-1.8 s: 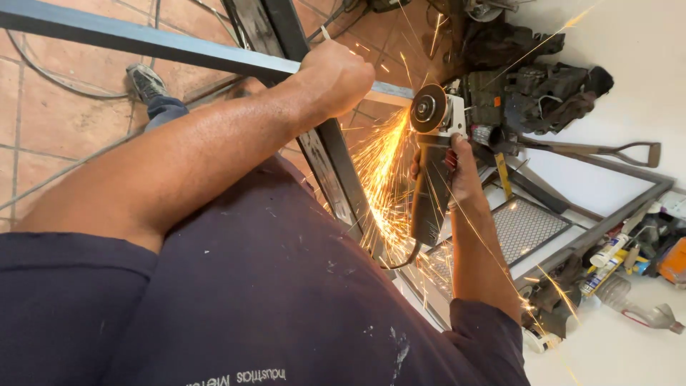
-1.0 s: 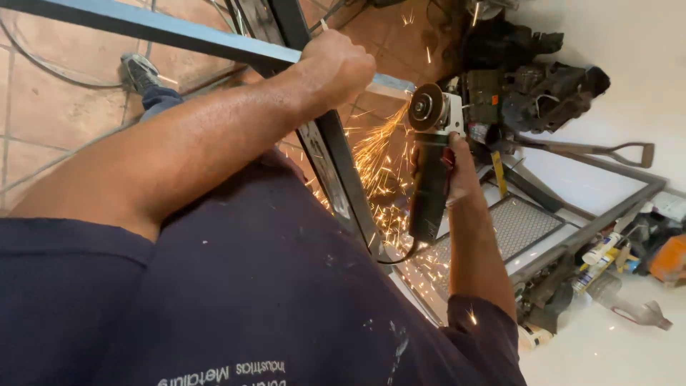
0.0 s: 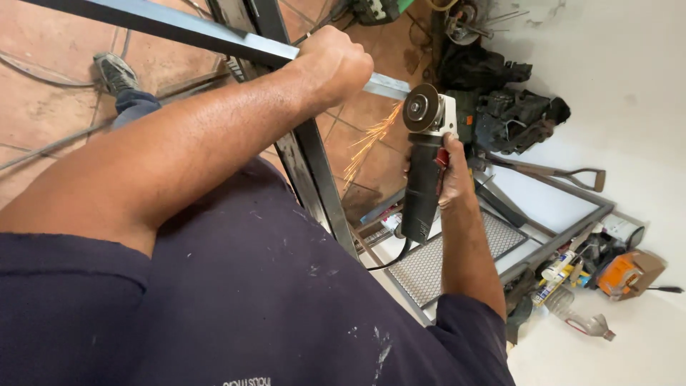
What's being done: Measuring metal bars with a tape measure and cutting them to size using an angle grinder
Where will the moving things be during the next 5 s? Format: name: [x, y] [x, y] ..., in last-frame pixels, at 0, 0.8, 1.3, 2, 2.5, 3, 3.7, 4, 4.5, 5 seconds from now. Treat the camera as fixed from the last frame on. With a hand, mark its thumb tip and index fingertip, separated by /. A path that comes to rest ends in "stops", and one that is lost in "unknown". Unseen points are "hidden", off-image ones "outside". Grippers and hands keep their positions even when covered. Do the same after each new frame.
angle grinder: [427, 159] [423, 160] [425, 159] [427, 156] [425, 155] [423, 157] [423, 155] [416, 157] [424, 177] [420, 168]
long gray metal bar: [230, 41] [240, 45] [246, 47] [249, 44] [255, 45] [255, 45] [260, 42] [257, 42] [228, 40] [268, 44]
left hand: [347, 76]/[345, 85] [346, 85]/[347, 85] [343, 84]/[336, 87] [346, 82]/[339, 83] [341, 83]/[332, 86] [340, 89]/[333, 86] [341, 83]/[330, 81] [342, 81]/[336, 82] [344, 77]/[347, 79] [344, 69]/[352, 72]
right hand: [449, 135]/[413, 144] [447, 133]/[407, 146] [448, 132]/[420, 139] [448, 127]/[423, 130] [444, 126]/[430, 131] [443, 126]/[410, 137] [445, 128]/[424, 129] [436, 131]/[419, 132] [445, 149]/[424, 158] [441, 142]/[415, 154]

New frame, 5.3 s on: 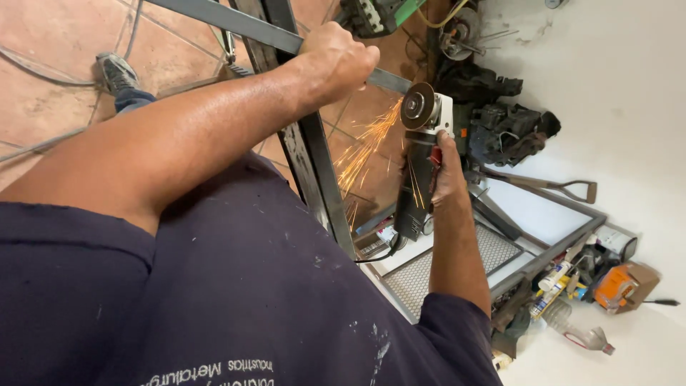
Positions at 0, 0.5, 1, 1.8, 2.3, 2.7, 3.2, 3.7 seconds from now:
angle grinder: [420, 159] [421, 158] [424, 153] [408, 165] [419, 152] [415, 170] [417, 186] [405, 164]
long gray metal bar: [273, 36] [281, 41] [280, 38] [273, 41] [279, 38] [259, 25] outside outside
left hand: [367, 84]/[355, 65] [359, 62]/[353, 70] [356, 71]/[352, 67] [363, 69]/[351, 73] [365, 54]/[352, 70] [371, 84]/[352, 57] [356, 85]/[347, 72] [350, 67]/[364, 55]
right hand: [443, 131]/[417, 147] [441, 129]/[414, 139] [447, 127]/[422, 132] [428, 133]/[403, 140] [441, 124]/[408, 137] [430, 154]/[406, 151] [429, 184]/[414, 162] [404, 157]/[421, 138]

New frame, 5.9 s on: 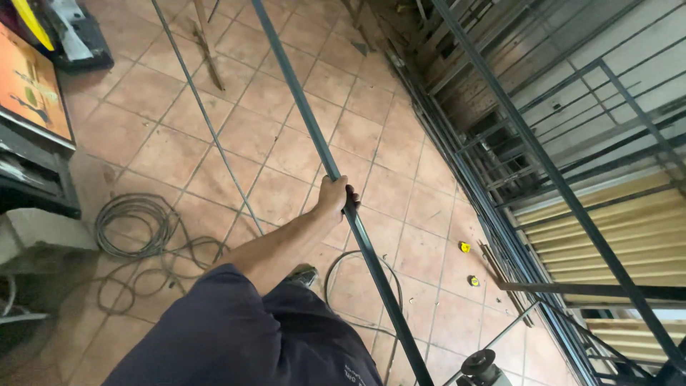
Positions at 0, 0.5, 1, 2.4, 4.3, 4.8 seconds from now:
long gray metal bar: [340, 191] [337, 175] [335, 189] [377, 271] [365, 203] [365, 203]
long gray metal bar: [557, 177] [557, 177] [557, 177] hidden [486, 139] [443, 196]
left hand: [347, 178]/[343, 180] [342, 160]/[338, 163] [335, 163]/[337, 169] [336, 149]/[339, 160] [489, 132]/[484, 144] [451, 183]/[446, 190]

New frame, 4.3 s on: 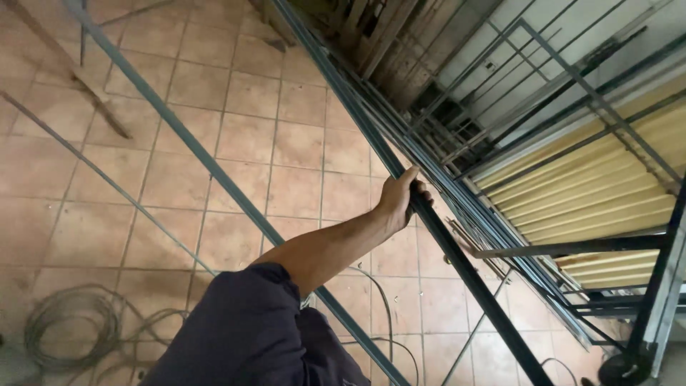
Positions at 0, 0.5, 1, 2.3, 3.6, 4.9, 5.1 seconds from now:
long gray metal bar: [413, 195] [380, 297] outside outside outside outside outside
left hand: [416, 166]/[415, 179] [385, 275]/[383, 273] [367, 363]/[371, 369] outside outside outside outside

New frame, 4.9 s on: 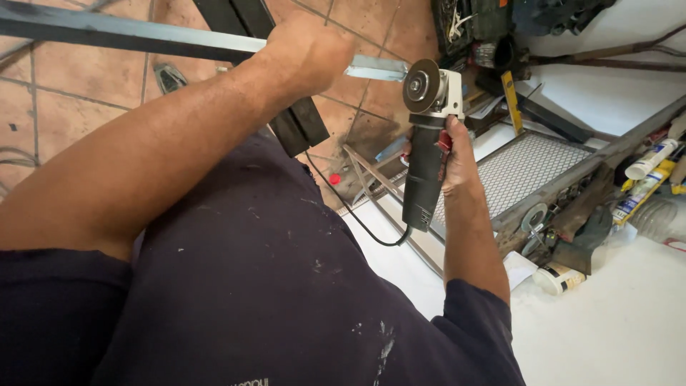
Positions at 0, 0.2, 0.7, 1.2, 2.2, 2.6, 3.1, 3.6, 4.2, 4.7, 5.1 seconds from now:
long gray metal bar: [204, 44] [202, 44] [202, 43] [200, 44] [211, 49] [210, 51] [224, 48] [225, 48] [235, 50] [238, 52] [232, 45]
left hand: [325, 58]/[329, 64] [327, 58]/[331, 64] [332, 59]/[336, 62] [346, 56]/[350, 64] [338, 62]/[351, 57] [343, 65]/[348, 78] [337, 73]/[343, 81] [348, 49]/[367, 30] [338, 82]/[349, 74] [356, 50]/[359, 56] [349, 65]/[351, 68]
right hand: [451, 118]/[417, 122] [450, 115]/[413, 120] [456, 118]/[426, 123] [455, 113]/[418, 121] [457, 111]/[454, 120] [461, 115]/[425, 124] [456, 111]/[439, 121] [456, 110]/[442, 119] [448, 110]/[426, 107] [444, 109]/[410, 116] [446, 107]/[424, 108]

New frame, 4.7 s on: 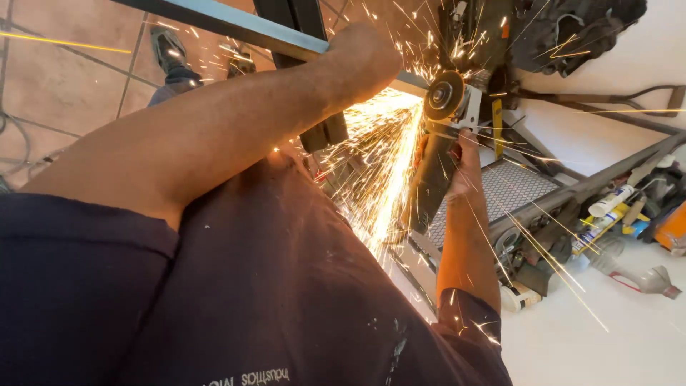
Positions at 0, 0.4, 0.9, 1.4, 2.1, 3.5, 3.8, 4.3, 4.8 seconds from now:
long gray metal bar: [268, 35] [263, 27] [262, 33] [261, 29] [256, 29] [259, 27] [273, 24] [244, 23] [237, 16]
left hand: [386, 57]/[385, 63] [374, 70]/[375, 73] [395, 43]/[406, 41] [385, 56]/[390, 52] [376, 69]/[382, 68] [381, 65]/[379, 66] [388, 61]/[385, 60] [378, 65]/[379, 67] [375, 58]/[422, 17]
right hand: [461, 129]/[426, 130] [463, 127]/[440, 125] [462, 131]/[432, 134] [459, 130]/[430, 135] [456, 129]/[450, 138] [460, 138]/[454, 148] [462, 135]/[457, 144] [468, 130]/[430, 132] [440, 147]/[426, 138]

